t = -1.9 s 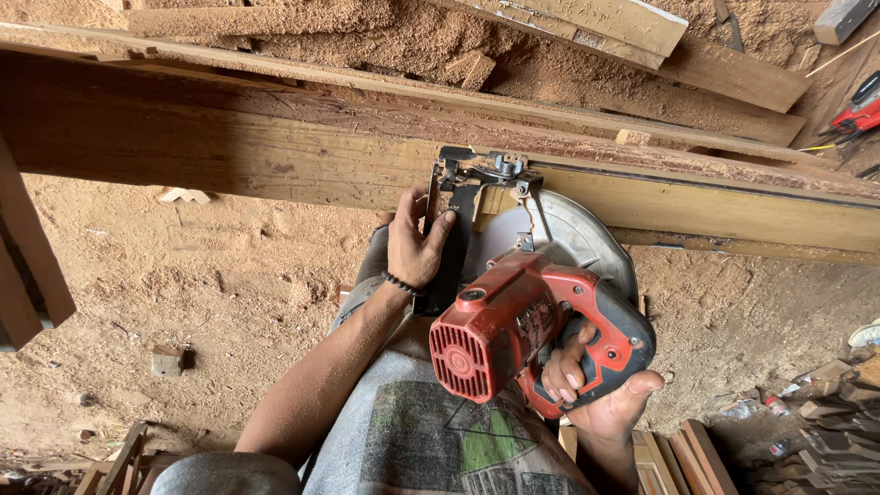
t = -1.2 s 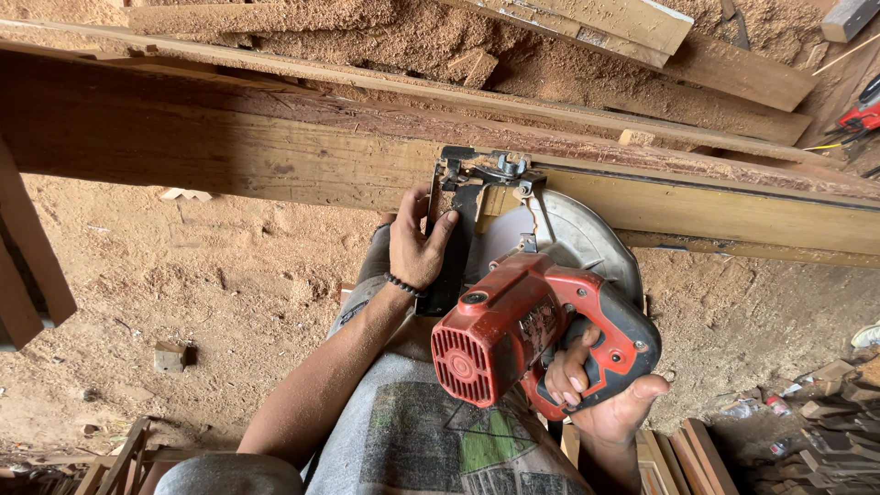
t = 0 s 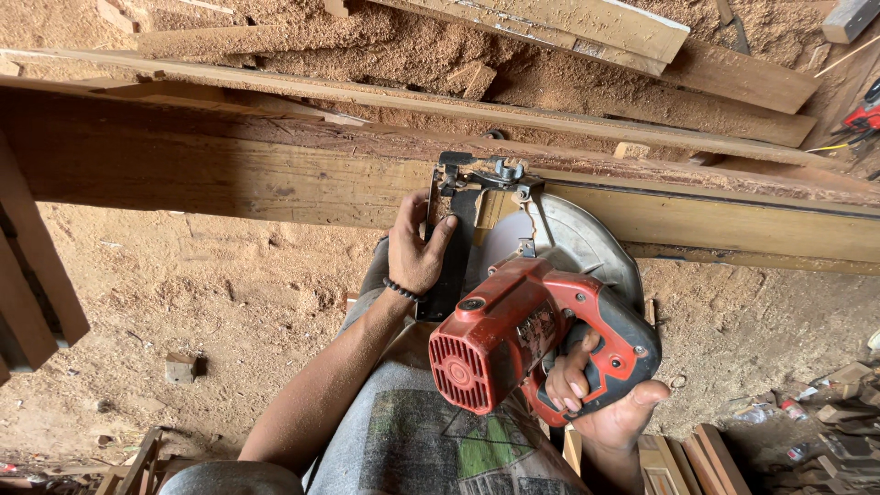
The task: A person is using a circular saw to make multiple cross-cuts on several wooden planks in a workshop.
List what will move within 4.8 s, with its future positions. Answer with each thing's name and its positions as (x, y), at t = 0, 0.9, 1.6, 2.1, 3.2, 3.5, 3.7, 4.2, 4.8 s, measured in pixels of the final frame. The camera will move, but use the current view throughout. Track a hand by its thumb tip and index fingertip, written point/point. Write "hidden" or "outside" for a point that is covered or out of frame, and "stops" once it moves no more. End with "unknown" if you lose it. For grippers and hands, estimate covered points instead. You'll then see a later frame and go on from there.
red circular saw: (533, 304) (537, 295) (539, 287) (541, 282) (549, 261) (558, 249) (569, 225) (571, 198) (760, 355)
left hand: (453, 226)/(438, 208) (450, 191)/(449, 185) (449, 183)/(437, 191) (449, 178)/(436, 187) (457, 157)/(434, 172) (461, 146)/(447, 165) (465, 123)/(432, 174) (447, 136)/(441, 145) (493, 223)/(489, 151)
right hand: (665, 404)/(586, 360) (672, 399)/(590, 352) (681, 386)/(598, 346) (685, 380)/(600, 339) (708, 368)/(613, 315) (714, 356)/(626, 302) (736, 327)/(637, 276) (672, 268)/(627, 250) (716, 473)/(748, 455)

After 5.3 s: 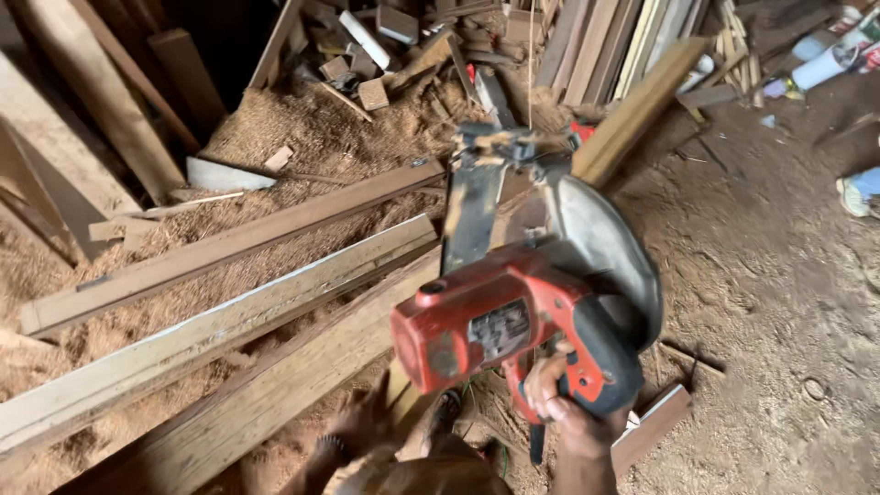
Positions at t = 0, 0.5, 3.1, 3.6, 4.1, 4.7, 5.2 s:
red circular saw: (529, 289) (654, 385) (753, 261) (687, 254) (495, 305) (377, 430) (359, 443)
long yellowish wooden plank: (594, 158) (546, 210) (557, 219) (544, 224) (505, 244) (450, 304) (450, 304)
left hand: (400, 435)/(388, 372) outside (562, 244)/(541, 207) (462, 324)/(456, 278) (410, 372)/(389, 333) (292, 436)/(296, 410) (312, 444)/(309, 436)
right hand: (559, 410)/(562, 359) outside (784, 336)/(784, 299) (728, 322)/(721, 283) (551, 366)/(538, 324) (420, 469)/(406, 440) (414, 430)/(387, 446)

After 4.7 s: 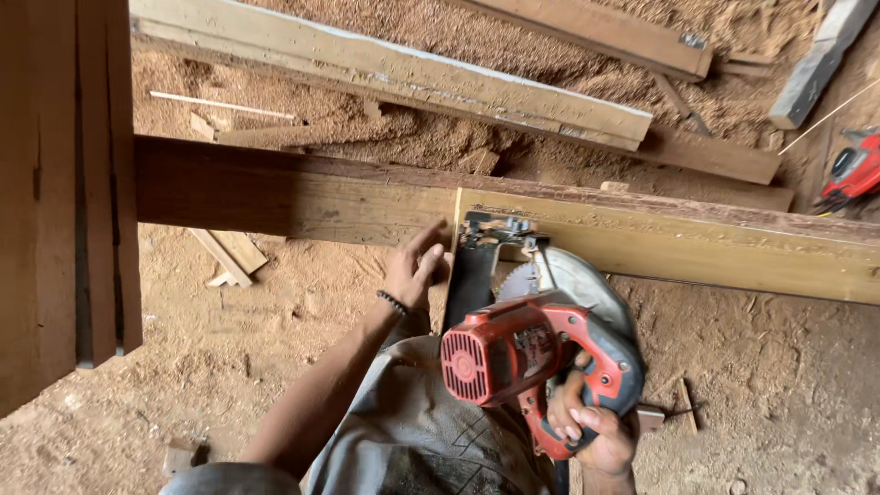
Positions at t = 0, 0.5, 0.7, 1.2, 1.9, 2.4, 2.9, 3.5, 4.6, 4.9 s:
red circular saw: (539, 330) (507, 320) (507, 319) (507, 318) (505, 311) (506, 305) (507, 301) (508, 296) (512, 285) (512, 280)
left hand: (441, 255)/(445, 225) (441, 267)/(439, 254) (441, 265)/(436, 263) (443, 262)/(435, 264) (443, 255)/(440, 240) (443, 250)/(442, 237) (426, 246)/(456, 186) (439, 233)/(459, 194) (441, 222)/(434, 198) (442, 217)/(430, 200)
right hand: (584, 418)/(579, 377) (621, 397)/(549, 359) (623, 396)/(551, 366) (625, 393)/(555, 369) (620, 388)/(551, 364) (623, 380)/(550, 353) (623, 379)/(554, 354) (623, 373)/(557, 353) (632, 351)/(561, 336) (633, 346)/(563, 333)

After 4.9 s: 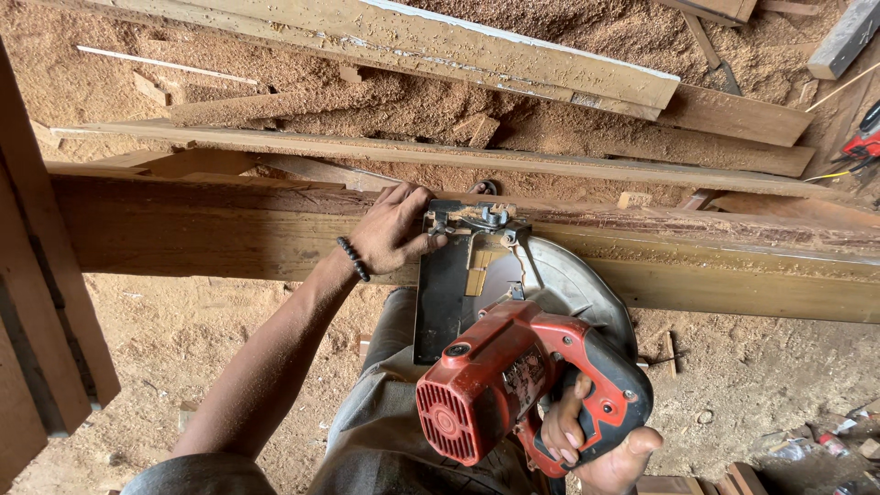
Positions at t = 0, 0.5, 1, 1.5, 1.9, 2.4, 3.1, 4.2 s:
red circular saw: (524, 338) (526, 331) (529, 319) (537, 304) (543, 276) (537, 259) (521, 229) outside
long yellowish wooden plank: (687, 269) (687, 269) (687, 269) (687, 269) (687, 269) (687, 269) (687, 269) (783, 273)
left hand: (443, 245)/(428, 221) (445, 240)/(433, 215) (447, 230)/(430, 215) (450, 207)/(445, 180) (452, 180)/(415, 222) (437, 184)/(422, 174) (441, 238)/(440, 230) (700, 298)/(747, 255)
right hand: (660, 451)/(579, 407) (663, 443)/(580, 395) (662, 432)/(579, 382) (657, 410)/(595, 363) (652, 376)/(596, 329) (630, 325)/(580, 337) (604, 280)/(576, 258) outside

